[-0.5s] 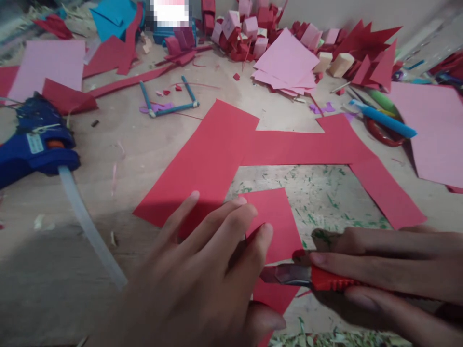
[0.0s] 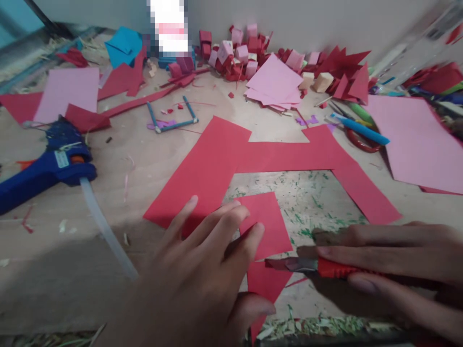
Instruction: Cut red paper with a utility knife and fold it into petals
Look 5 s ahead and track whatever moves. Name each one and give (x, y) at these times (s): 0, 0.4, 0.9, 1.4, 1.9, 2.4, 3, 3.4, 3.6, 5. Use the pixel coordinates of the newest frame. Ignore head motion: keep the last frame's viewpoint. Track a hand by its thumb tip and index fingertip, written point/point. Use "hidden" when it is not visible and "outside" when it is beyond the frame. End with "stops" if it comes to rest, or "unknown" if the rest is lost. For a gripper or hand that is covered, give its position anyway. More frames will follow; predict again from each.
red utility knife: hidden (380, 239) (408, 214) outside stops
small red paper square: (263, 224) (254, 213) (257, 223) (275, 240) (277, 161) (247, 170) (258, 162) (281, 165) (288, 152) (306, 163)
red paper triangle offcut: (266, 284) (256, 276) (231, 253) (262, 256) (351, 66) (359, 71) (368, 78) stops
left hand: (259, 290)/(260, 236) (251, 284)/(250, 218) (245, 268)/(250, 219) (267, 297)/(268, 310) (291, 147)/(276, 149) (249, 188)/(251, 171) (274, 172)/(277, 140) (308, 127)/(278, 137) (311, 129)/(274, 123) (311, 176)/(289, 183)

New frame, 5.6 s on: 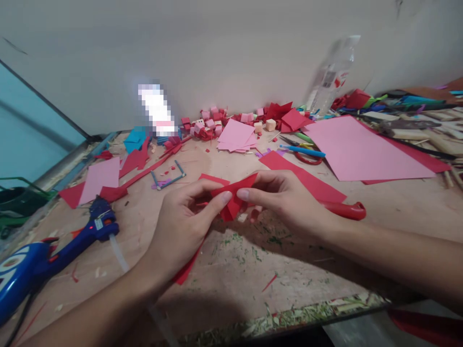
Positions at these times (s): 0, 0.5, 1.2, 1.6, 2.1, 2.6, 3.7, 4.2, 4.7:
small red paper square: (234, 198) (234, 202) (235, 205) (234, 205) (234, 204) (234, 209) (224, 190) (227, 199) (228, 199)
left hand: (235, 192)/(236, 199) (235, 198)/(237, 208) (231, 200)/(233, 213) (227, 199)/(232, 210) (236, 203)/(240, 210) (232, 201)/(237, 218) (220, 183)/(222, 206) (222, 196)/(233, 186) (234, 197)/(234, 192)
right hand: (230, 197)/(236, 198) (229, 195)/(237, 204) (232, 197)/(239, 211) (242, 182)/(234, 205) (232, 199)/(239, 209) (229, 206)/(240, 213) (224, 207)/(226, 206) (240, 198)/(223, 188) (229, 197)/(235, 201)

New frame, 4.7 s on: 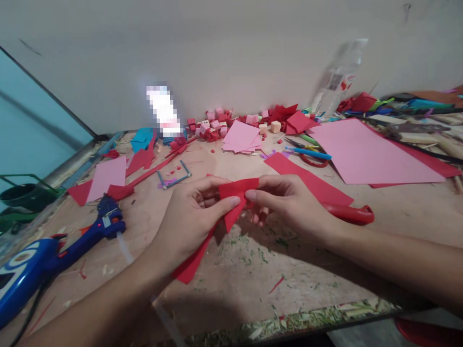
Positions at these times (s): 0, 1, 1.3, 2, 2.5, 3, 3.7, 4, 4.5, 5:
small red paper square: (236, 199) (233, 202) (234, 205) (236, 207) (236, 213) (237, 205) (239, 193) (245, 187) (254, 188) (250, 180)
left hand: (242, 197)/(242, 192) (234, 190)/(237, 196) (240, 198)/(243, 198) (238, 193)/(241, 208) (237, 196)/(240, 212) (239, 196)/(242, 207) (245, 200)/(242, 205) (245, 198)/(239, 215) (253, 208)/(248, 223) (245, 192)/(235, 196)
right hand: (238, 197)/(243, 201) (242, 192)/(235, 189) (239, 196)/(236, 202) (241, 199)/(241, 209) (238, 204)/(242, 215) (240, 200)/(245, 208) (247, 185)/(254, 196) (242, 198)/(246, 201) (240, 197)/(249, 208) (255, 171)/(266, 185)

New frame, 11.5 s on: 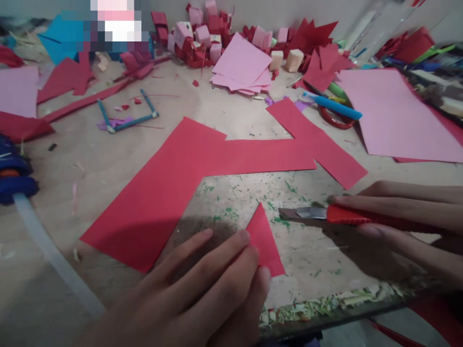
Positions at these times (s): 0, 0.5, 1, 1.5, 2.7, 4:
red utility knife: (351, 215) (352, 210) (353, 210) (348, 197) (363, 201) (363, 201)
small red paper square: (263, 243) (261, 242) (255, 226) (260, 235) (198, 131) (185, 141)
narrow red paper offcut strip: hidden hidden (254, 271) (273, 276) (258, 287) (258, 287)
left hand: (243, 296)/(261, 282) (263, 313)/(262, 286) (253, 304)/(270, 281) (242, 305)/(273, 279) (186, 113)/(197, 112) (183, 164)/(175, 102)
right hand: (364, 228)/(332, 206) (355, 223)/(333, 201) (355, 223)/(336, 203) (348, 211)/(335, 191) (316, 53)/(321, 58) (250, 145)/(232, 147)

